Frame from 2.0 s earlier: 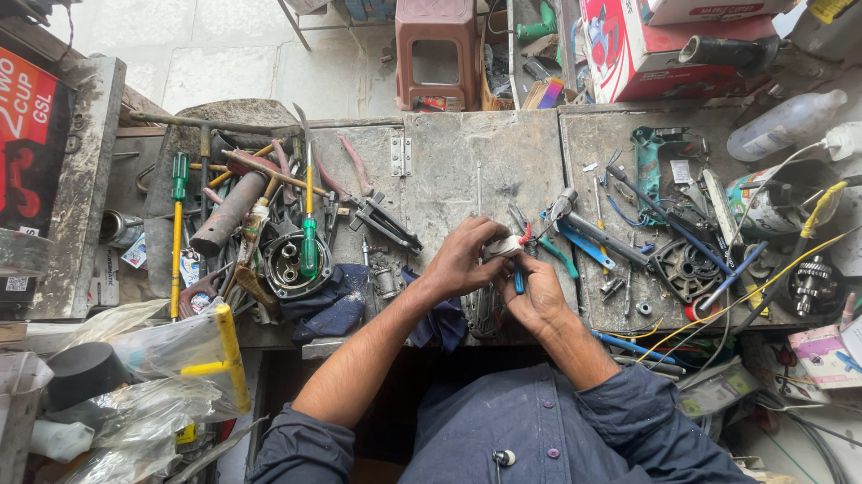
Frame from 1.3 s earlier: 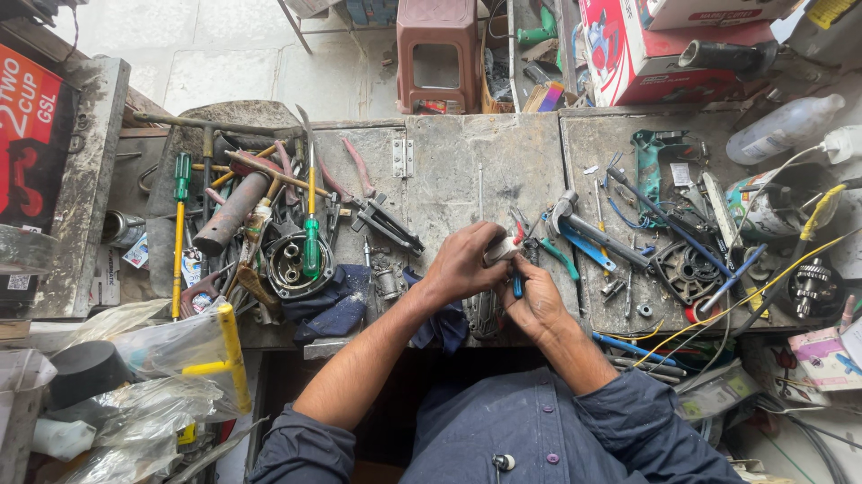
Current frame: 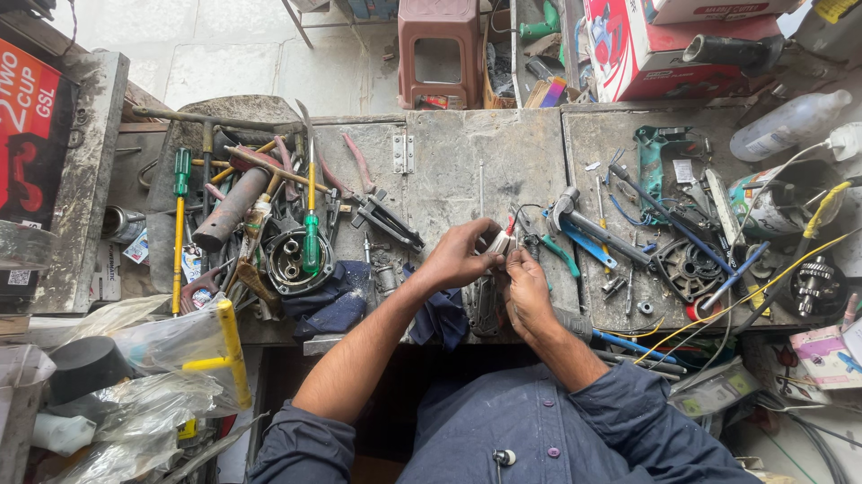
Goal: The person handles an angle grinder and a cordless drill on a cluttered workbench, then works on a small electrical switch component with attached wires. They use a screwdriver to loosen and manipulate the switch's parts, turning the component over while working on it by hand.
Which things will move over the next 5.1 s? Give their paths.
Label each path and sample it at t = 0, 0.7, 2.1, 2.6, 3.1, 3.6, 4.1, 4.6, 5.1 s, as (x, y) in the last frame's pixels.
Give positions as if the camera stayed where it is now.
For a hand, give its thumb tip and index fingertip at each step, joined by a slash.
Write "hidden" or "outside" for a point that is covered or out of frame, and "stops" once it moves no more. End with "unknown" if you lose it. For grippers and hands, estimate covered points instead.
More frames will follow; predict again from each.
white switch body with red wire: (501, 242) (490, 238) (483, 229) (475, 226) (476, 225) (472, 221) (457, 209) (466, 213) (471, 220)
white switch cover: hidden (511, 253) (503, 265) (498, 257) (497, 253) (495, 247) (487, 230) (495, 240) (542, 246)
small blue-handled screwdriver: hidden hidden (523, 285) (523, 281) (521, 273) (520, 265) (513, 225) (521, 235) (557, 249)
left hand: (499, 260)/(495, 237) (487, 240)/(501, 241) (501, 251)/(502, 227) (496, 242)/(494, 221) (496, 240)/(494, 220) (491, 234)/(488, 216) (477, 216)/(471, 197) (489, 225)/(484, 202) (470, 214)/(483, 194)
right hand: (514, 249)/(496, 247) (524, 246)/(502, 251) (517, 252)/(491, 258) (514, 254)/(499, 262) (505, 263)/(498, 261) (509, 262)/(497, 259) (500, 226)/(501, 216) (505, 235)/(495, 236) (535, 249)/(548, 239)

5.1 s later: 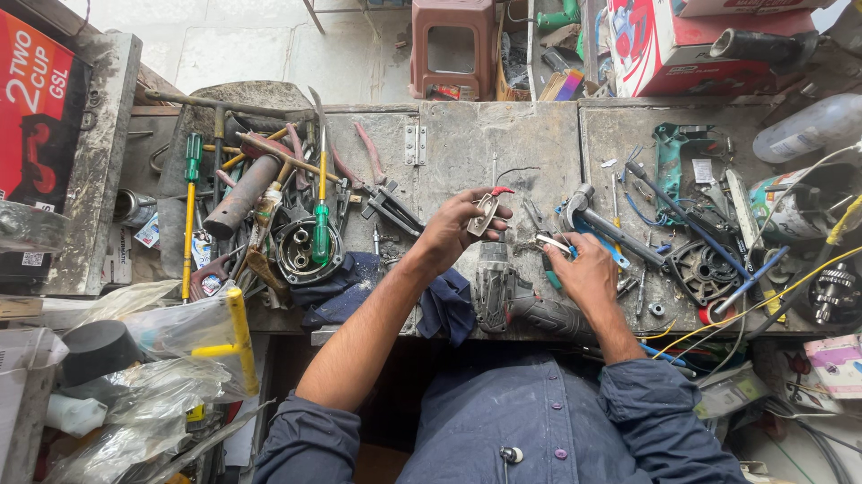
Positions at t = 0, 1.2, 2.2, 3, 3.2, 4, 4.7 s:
white switch body with red wire: (482, 215) (522, 252) (523, 196) stops
small blue-handled screwdriver: (567, 247) hidden (572, 202) (553, 246) (548, 251) (567, 278) (567, 278)
yellow test lead wires: (707, 327) (707, 327) (707, 327) (707, 327) (707, 327) (707, 327) (686, 334)
left hand: (481, 209)/(495, 189) (519, 270)/(531, 230) (506, 239)/(502, 212) (501, 239)/(497, 211) stops
right hand: (546, 247)/(558, 237) (546, 236)/(538, 235) (553, 197)/(560, 190) (544, 247)/(550, 234) (536, 253)/(544, 244) (579, 279)/(582, 266) (647, 330)/(642, 344)

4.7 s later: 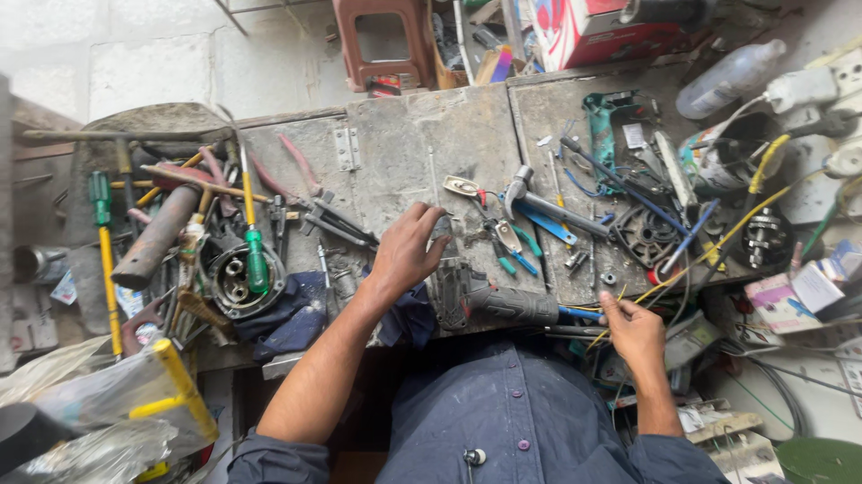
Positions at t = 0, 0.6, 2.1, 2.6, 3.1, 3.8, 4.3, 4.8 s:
yellow test lead wires: (640, 297) (632, 265) (446, 261) (448, 263) (454, 259) (461, 239) (461, 249) (465, 249)
left hand: (447, 239)/(442, 209) (476, 274)/(480, 238) (432, 188)/(438, 197) (435, 187)/(433, 188) (454, 192)/(451, 189) (461, 191)/(463, 185) (442, 187)/(438, 187) (445, 197)/(439, 199)
right hand: (607, 297)/(605, 310) (642, 256)/(628, 261) outside unknown

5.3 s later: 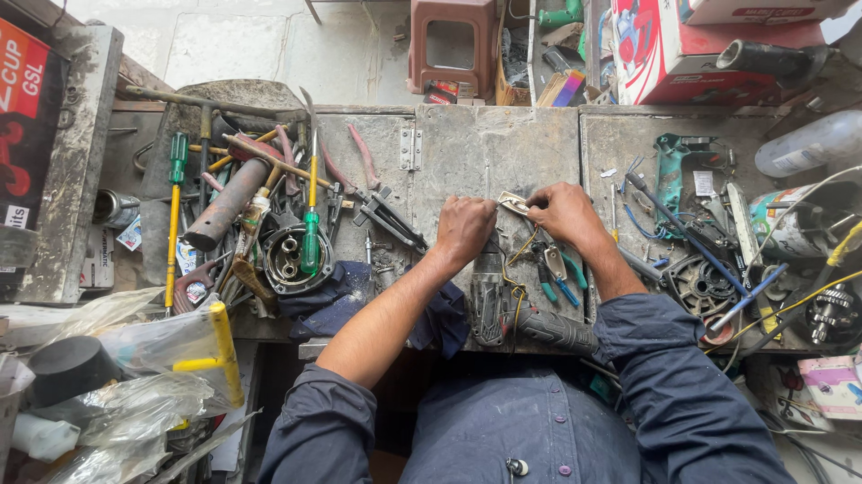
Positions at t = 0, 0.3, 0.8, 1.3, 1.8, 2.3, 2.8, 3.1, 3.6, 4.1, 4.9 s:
white switch body with red wire: (515, 204) (514, 204) (515, 204) (520, 207) (519, 201) (578, 216) (585, 220) (564, 226) (540, 207) (540, 207) (568, 223)
yellow test lead wires: (509, 266) (510, 264) (505, 262) (497, 254) (487, 256) (484, 250) (483, 252) (492, 256) (508, 258) (506, 256) (501, 257)
left hand: (492, 212)/(485, 217) (491, 212)/(485, 217) (498, 202)/(495, 198) (510, 196)/(512, 193) (499, 181)/(500, 187) (497, 180)/(500, 188) (500, 185)/(501, 191) (515, 197)/(517, 198) (526, 218)/(528, 206) (526, 222)/(527, 203) (530, 212)/(533, 212)
right hand: (530, 213)/(529, 202) (531, 214)/(530, 203) (527, 200)/(527, 186) (526, 173)/(530, 169) (514, 212)/(525, 194) (584, 208)/(568, 190) (583, 224)/(582, 205) (557, 236)/(562, 214) (537, 236)/(535, 217) (550, 227)/(571, 211) (589, 222)/(567, 216)

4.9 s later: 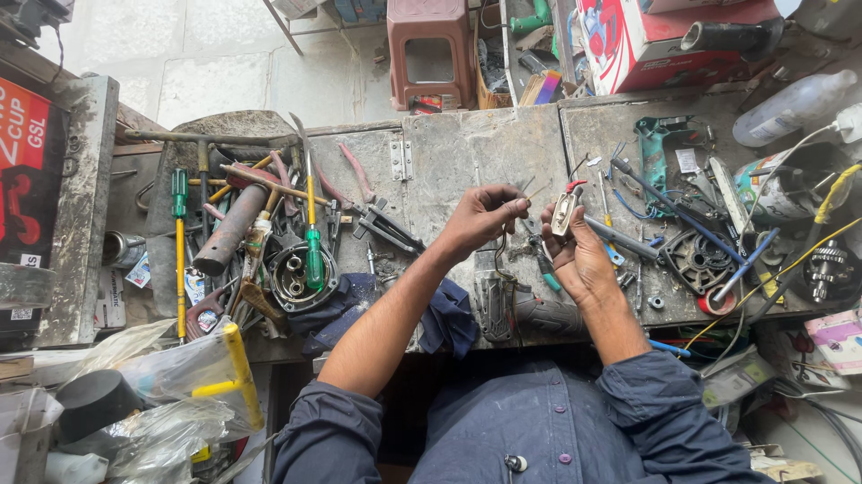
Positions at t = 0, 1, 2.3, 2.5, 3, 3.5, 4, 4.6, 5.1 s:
white switch body with red wire: (563, 212) (556, 206) (546, 204) stops
yellow test lead wires: (501, 253) (496, 265) (490, 267) stops
left hand: (524, 206)/(527, 205) (528, 220)/(525, 220) (524, 218)/(516, 224) stops
right hand: (582, 209)/(561, 207) (577, 200)/(554, 200) (564, 199)/(550, 198) stops

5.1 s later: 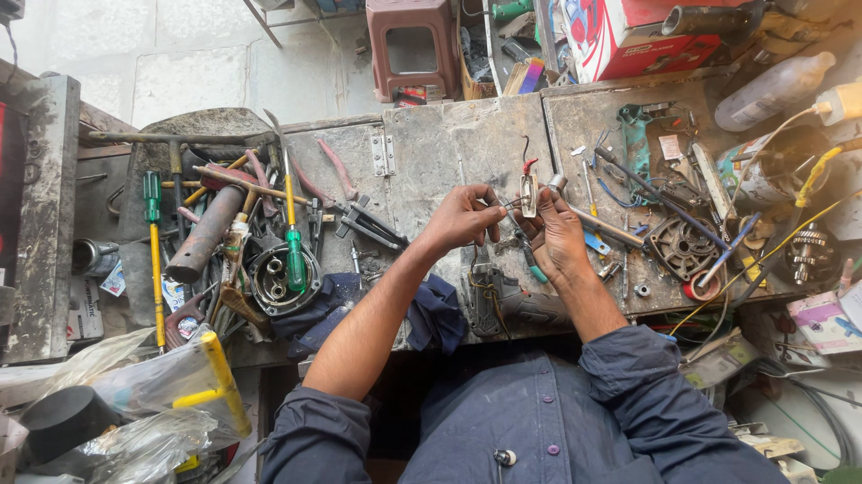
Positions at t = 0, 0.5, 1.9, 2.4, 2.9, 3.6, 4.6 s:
white switch body with red wire: (529, 195) (547, 189) hidden hidden (833, 202) (562, 275) (678, 267)
yellow test lead wires: (475, 261) (475, 261) (476, 260) (477, 263) (492, 267) (527, 266) (657, 316)
left hand: (504, 209)/(497, 216) (503, 207)/(495, 214) (499, 209)/(490, 213) (499, 207)/(490, 211) (511, 217)/(505, 216) (505, 215)/(501, 218) (508, 232)/(501, 228)
right hand: (547, 193)/(533, 189) (566, 187)/(550, 184) unknown

